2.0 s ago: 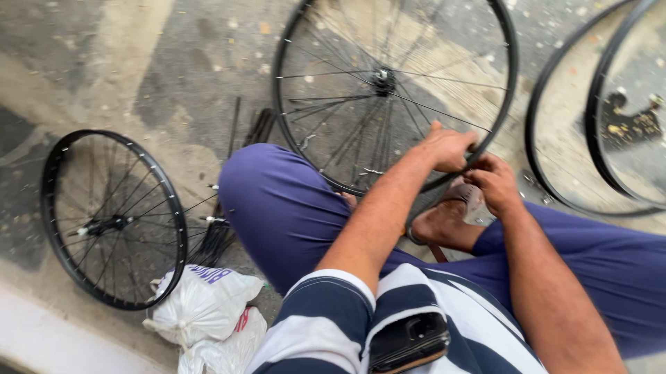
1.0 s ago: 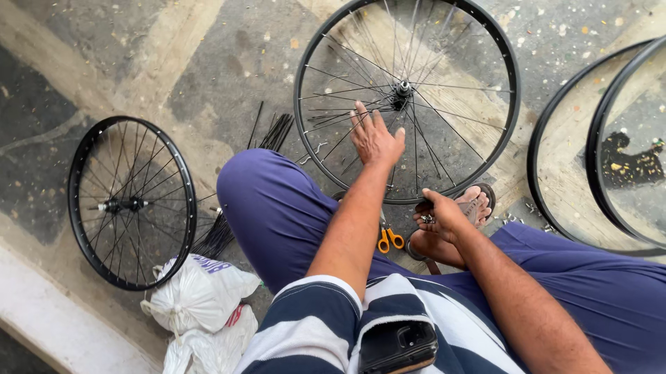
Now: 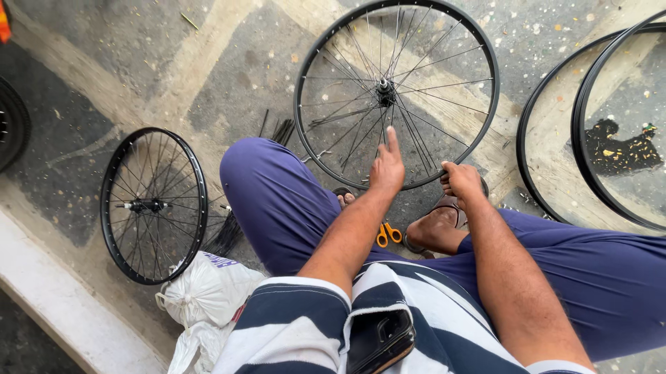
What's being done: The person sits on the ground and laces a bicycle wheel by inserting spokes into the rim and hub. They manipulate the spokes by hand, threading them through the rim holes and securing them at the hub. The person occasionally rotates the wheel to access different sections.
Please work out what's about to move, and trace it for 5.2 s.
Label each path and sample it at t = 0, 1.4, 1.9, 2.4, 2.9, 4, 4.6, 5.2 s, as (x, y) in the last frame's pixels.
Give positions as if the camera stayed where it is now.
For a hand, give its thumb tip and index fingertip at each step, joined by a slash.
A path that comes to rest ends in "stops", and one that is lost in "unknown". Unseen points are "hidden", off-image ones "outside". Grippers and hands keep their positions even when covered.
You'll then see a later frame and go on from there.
partly laced black bicycle wheel: (389, 91) (375, 105) (379, 96) (381, 97) (381, 97) (374, 105) stops
left hand: (391, 157)/(384, 127) (441, 164)/(436, 161) (443, 156)/(438, 152) (443, 155)/(437, 151) (443, 154)/(439, 150) (435, 168)/(441, 156) (431, 163)/(436, 153) (439, 170)/(441, 152)
right hand: (444, 162)/(443, 175) (467, 175)/(466, 172) (458, 170)/(459, 165) (463, 161)/(465, 156) (455, 164)/(456, 158) (447, 175)/(449, 169) stops

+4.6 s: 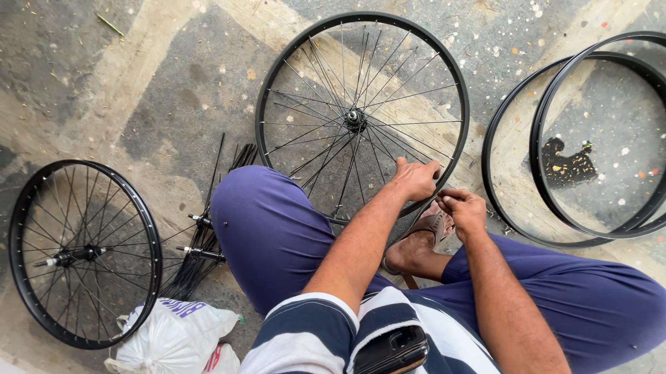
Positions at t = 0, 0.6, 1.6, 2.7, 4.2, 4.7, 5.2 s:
left hand: (432, 187)/(435, 176) (442, 194)/(441, 175) (436, 183)/(442, 175) (423, 184)/(417, 177) (429, 183)/(431, 167) (424, 185)/(431, 178) (423, 187)/(430, 178)
right hand: (445, 197)/(442, 191) (445, 196)/(443, 191) (441, 194)/(440, 191) (439, 195)/(441, 191) (434, 189)/(436, 187) (430, 195)/(432, 192) (428, 195)/(430, 193)

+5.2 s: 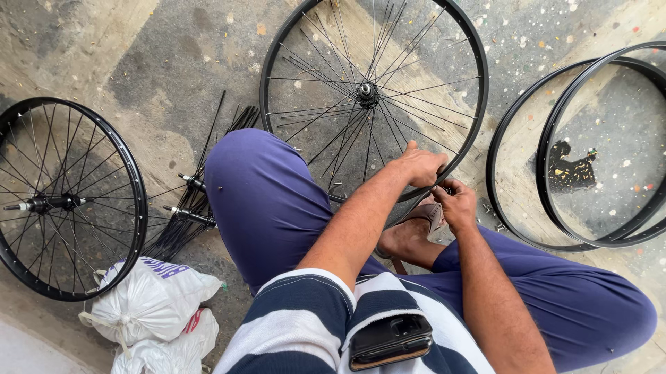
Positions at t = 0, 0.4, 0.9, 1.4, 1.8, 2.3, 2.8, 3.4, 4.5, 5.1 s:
partly laced black bicycle wheel: (369, 93) (372, 94) (373, 94) (372, 94) (373, 93) (372, 94) (370, 94) (367, 94) (475, 73) (496, 116)
left hand: (430, 180)/(439, 171) (430, 180)/(441, 167) (428, 183)/(441, 171) (430, 184)/(442, 168) (432, 182)/(441, 171) (430, 184)/(442, 169) (431, 177)/(437, 169) (424, 182)/(423, 180) (504, 35)/(500, 2) (526, 26)/(522, 0)
right hand: (433, 188)/(435, 186) (434, 190)/(436, 187) (429, 194)/(435, 187) (435, 191)/(437, 178) (437, 190)/(439, 177) (436, 190)/(437, 178) (434, 189)/(435, 176) (428, 191)/(430, 178) (510, 144)/(504, 147) (485, 140)/(484, 136)

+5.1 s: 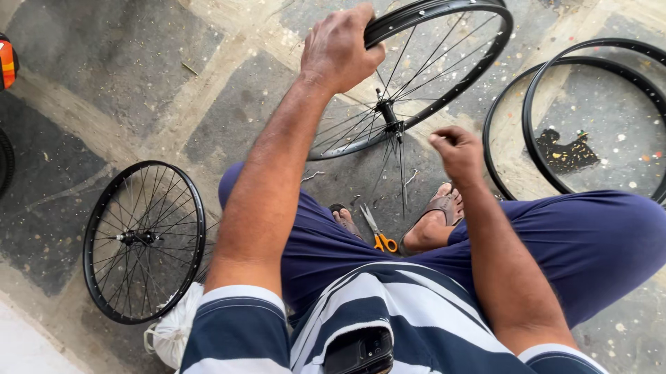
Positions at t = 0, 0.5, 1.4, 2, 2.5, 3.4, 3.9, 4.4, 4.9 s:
partly laced black bicycle wheel: (389, 99) (385, 99) (386, 101) (381, 112) (396, 115) (375, 130) (374, 143) (371, 147) (371, 151)
left hand: (374, 45)/(365, 34) (379, 40)/(371, 31) (386, 49)/(373, 16) (367, 156)/(365, 135) (369, 152)/(376, 139) (370, 146)/(373, 137) (367, 143)/(369, 143) (362, 138)/(370, 120) (383, 179)/(357, 161)
right hand: (430, 135)/(431, 134) (388, 145)/(384, 142) (400, 144)/(402, 122) (377, 161)/(382, 154) (383, 166)/(388, 163) (391, 172)/(410, 182) (390, 189)/(406, 198) (366, 210)/(391, 218) (391, 167)/(396, 171)

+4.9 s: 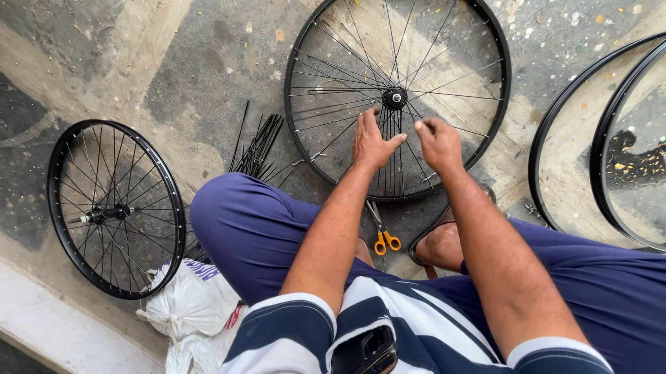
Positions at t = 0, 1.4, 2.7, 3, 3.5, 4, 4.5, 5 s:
partly laced black bicycle wheel: (395, 96) (400, 97) (395, 95) (388, 84) (386, 86) (384, 87) stops
left hand: (405, 136)/(375, 107) (390, 135)/(386, 125) (413, 137)/(419, 144) (423, 138)/(413, 140) (424, 136)/(409, 141) (423, 140)/(408, 147) (425, 140)/(407, 144) (426, 150)/(405, 139)
right hand: (418, 123)/(423, 124) (419, 130)/(425, 127) (426, 172)/(420, 184) (468, 157)/(475, 161) (464, 154)/(470, 163) (461, 156)/(464, 164) stops

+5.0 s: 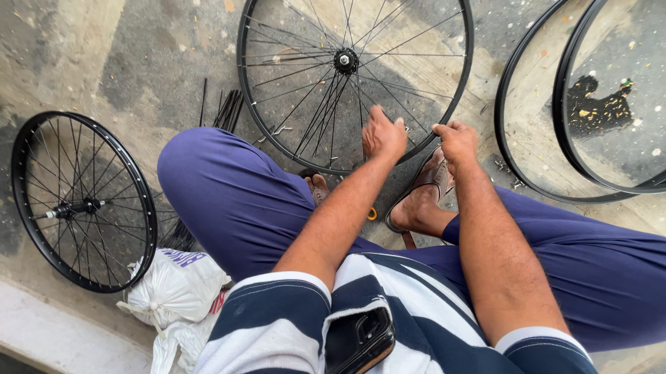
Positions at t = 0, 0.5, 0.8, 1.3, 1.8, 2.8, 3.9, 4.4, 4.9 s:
left hand: (400, 120)/(378, 111) (410, 137)/(401, 132) (412, 137)/(403, 133) (418, 144)/(405, 134) (414, 138)/(404, 131) (422, 138)/(409, 130) (421, 137)/(404, 118) (423, 135)/(400, 115) (420, 136)/(399, 118)
right hand: (435, 128)/(439, 135) (447, 130)/(447, 131) (448, 147)/(449, 141) (447, 171)/(447, 162) (433, 159)/(433, 159) (427, 152)/(438, 150) (431, 154)/(434, 144) (432, 149)/(434, 143) (430, 148)/(431, 143)

